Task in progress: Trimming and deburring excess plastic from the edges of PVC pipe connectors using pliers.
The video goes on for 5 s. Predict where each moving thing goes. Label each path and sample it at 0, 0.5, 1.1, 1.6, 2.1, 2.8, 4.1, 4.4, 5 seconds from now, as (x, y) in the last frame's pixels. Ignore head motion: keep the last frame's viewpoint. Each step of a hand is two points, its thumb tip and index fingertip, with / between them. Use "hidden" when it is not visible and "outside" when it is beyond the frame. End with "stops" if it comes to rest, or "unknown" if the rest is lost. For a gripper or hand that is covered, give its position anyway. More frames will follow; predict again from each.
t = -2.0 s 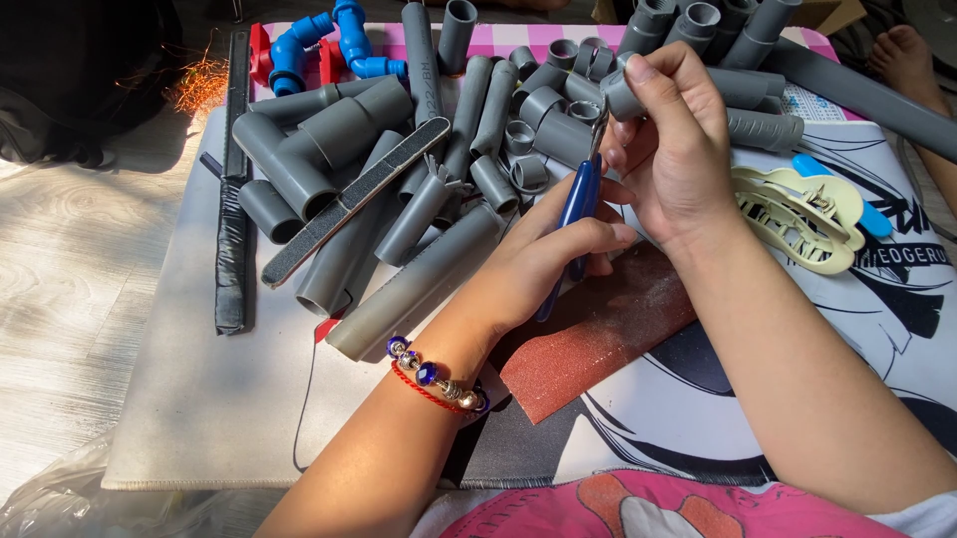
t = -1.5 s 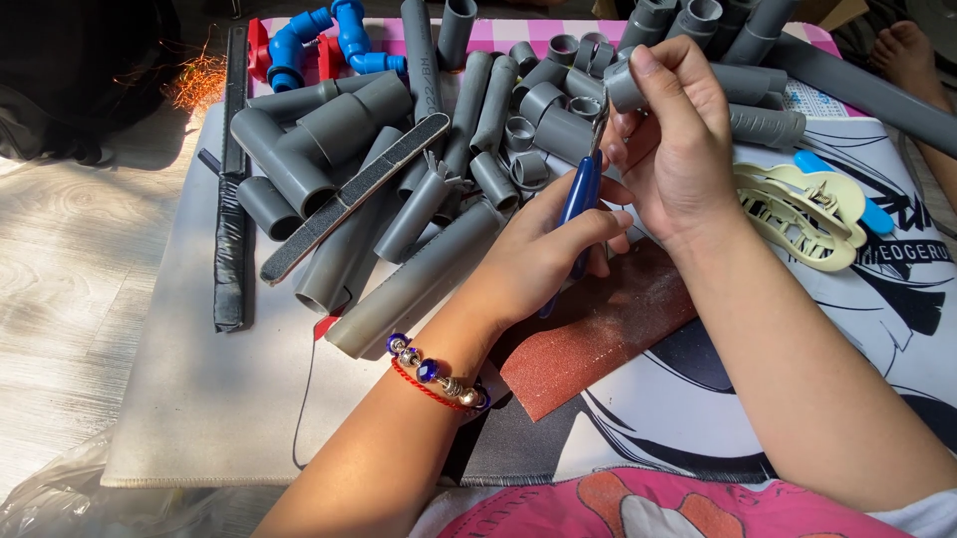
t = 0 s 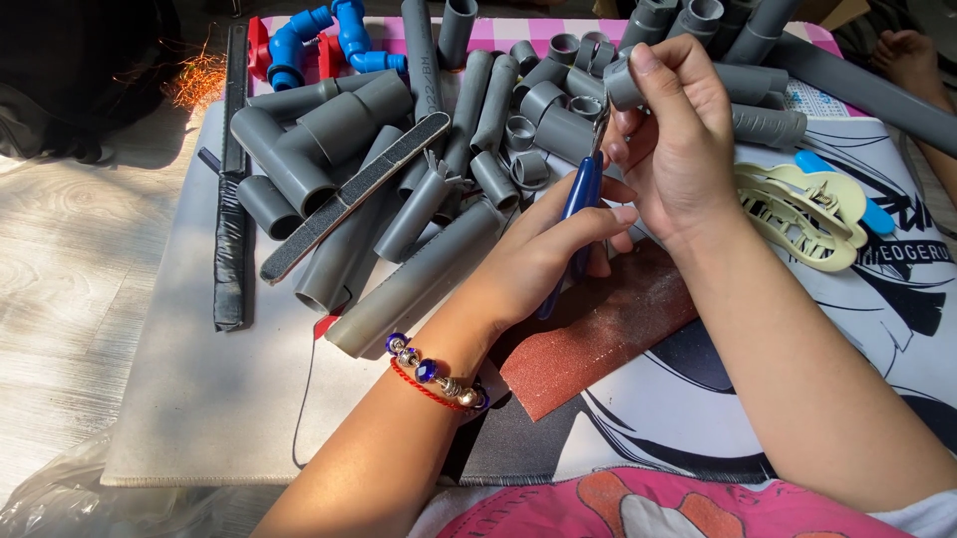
short gray PVC pipe ring: (624, 84) (619, 88) (621, 87) (616, 86) (624, 85) (635, 82) (642, 87) (645, 83) (640, 89)
left hand: (612, 214)/(633, 192) (612, 213)/(630, 188) (612, 203)/(622, 176) (613, 195)/(616, 211) (612, 212)/(597, 218) (594, 228)/(596, 222) (598, 239)/(600, 217) (595, 231)/(600, 224) (620, 199)/(596, 221)
right hand: (643, 61)/(643, 73) (635, 65)/(640, 78) (638, 64)/(643, 74) (639, 68)/(635, 68) (643, 68)/(654, 65) (657, 57)/(672, 62) (668, 49)/(679, 61) (665, 62)/(682, 70) (662, 62)/(684, 68)

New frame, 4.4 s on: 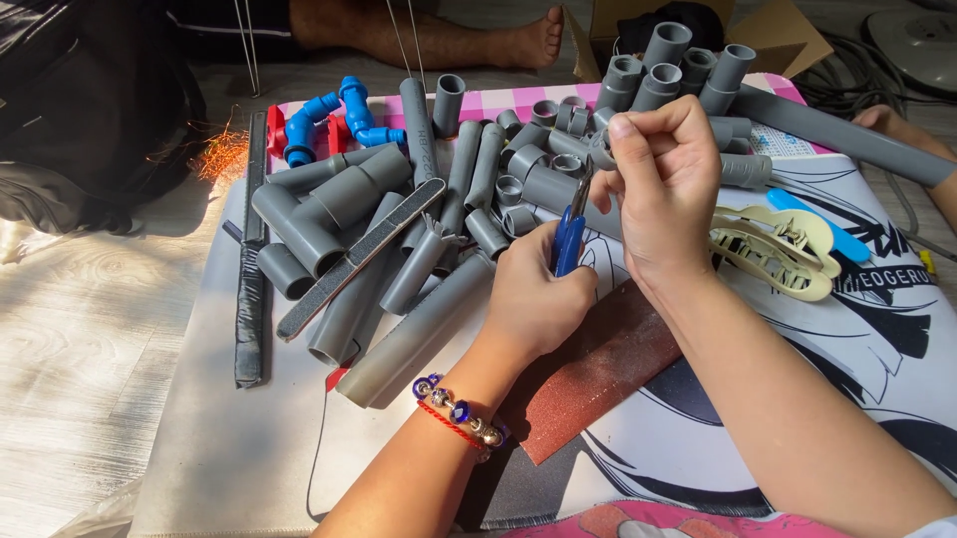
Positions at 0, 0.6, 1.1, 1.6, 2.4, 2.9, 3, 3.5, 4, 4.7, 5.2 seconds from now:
blue-handled cutting pliers: (568, 239) (562, 237) (571, 234) (556, 232) (537, 236) (531, 254) (527, 255) (569, 255) (547, 261) (539, 229) (569, 230)
short gray PVC pipe ring: (604, 146) (601, 152) (607, 149) (636, 135) (592, 150) (567, 175) (568, 176) (591, 146) (609, 136) (611, 145) (589, 164)
left hand: (575, 274)/(580, 267) (594, 245)/(577, 264) (604, 226)/(577, 271) (575, 233)/(565, 267) (582, 247)/(588, 239) (519, 227)/(571, 206) (531, 234)/(569, 211) (600, 281)/(608, 210) (591, 275)/(578, 218) (557, 220)/(576, 189) (588, 244)/(593, 203)
right hand: (619, 129)/(635, 135) (616, 130)/(636, 134) (622, 129)/(643, 135) (654, 120)/(665, 123) (609, 134)/(605, 127) (582, 159)/(581, 155) (583, 158)/(582, 151) (606, 133)/(596, 120) (636, 119)/(615, 113) (637, 116)/(608, 117) (611, 140)/(581, 142)

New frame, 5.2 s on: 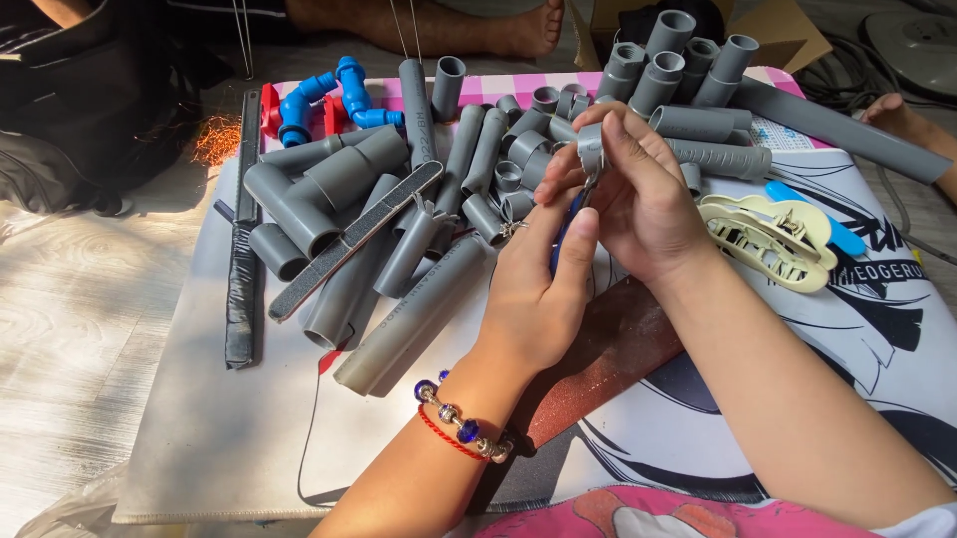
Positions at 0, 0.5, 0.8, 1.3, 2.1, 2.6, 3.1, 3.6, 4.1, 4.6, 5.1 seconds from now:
short gray PVC pipe ring: (592, 148) (615, 141) (612, 139) stops
left hand: (590, 229)/(595, 188) (588, 228)/(589, 179) (587, 217)/(584, 186) (585, 210)/(583, 166) (586, 213)/(587, 176) (586, 211)/(580, 180) (581, 215)/(575, 181) (584, 218)/(574, 188) (582, 217)/(579, 185) (583, 215)/(573, 185) (581, 219)/(572, 188)
right hand: (616, 123)/(585, 125) (642, 116)/(606, 111) (634, 117)/(602, 114) (628, 115)/(595, 114) (631, 116)/(598, 116) (631, 115)/(597, 114) (626, 118)/(595, 116) (632, 113)/(595, 114) (628, 115)/(596, 115) stops

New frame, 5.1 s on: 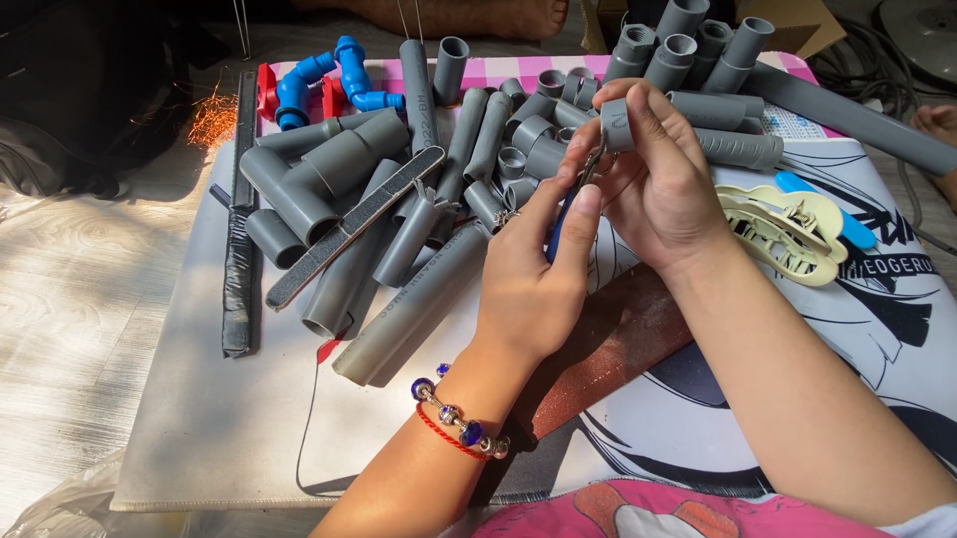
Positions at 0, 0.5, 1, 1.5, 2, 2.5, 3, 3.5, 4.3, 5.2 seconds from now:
blue-handled cutting pliers: (565, 209) (563, 211) (565, 215) (568, 211) (574, 205) (583, 206) (585, 210) (590, 208) (588, 205) (586, 199)
short gray PVC pipe ring: (616, 126) (615, 127) (618, 122) (622, 119) (624, 117) (635, 122) (639, 125) (642, 126) (639, 125) (628, 107)
left hand: (589, 207)/(580, 175) (586, 206)/(578, 179) (594, 201)/(594, 199) (595, 197)/(587, 221) (600, 189)/(587, 224) (609, 180)/(593, 239) (610, 176)/(592, 239) (611, 178)/(594, 244) (614, 177)/(598, 244) (630, 191)/(604, 209)
right hand: (638, 101)/(605, 101) (640, 102)/(602, 102) (646, 93)/(611, 97) (639, 96)/(621, 99) (642, 94)/(634, 93) (655, 90)/(639, 94) (658, 90)/(646, 97) (660, 93)/(650, 99) (659, 92)/(651, 99) (649, 86)/(644, 92)

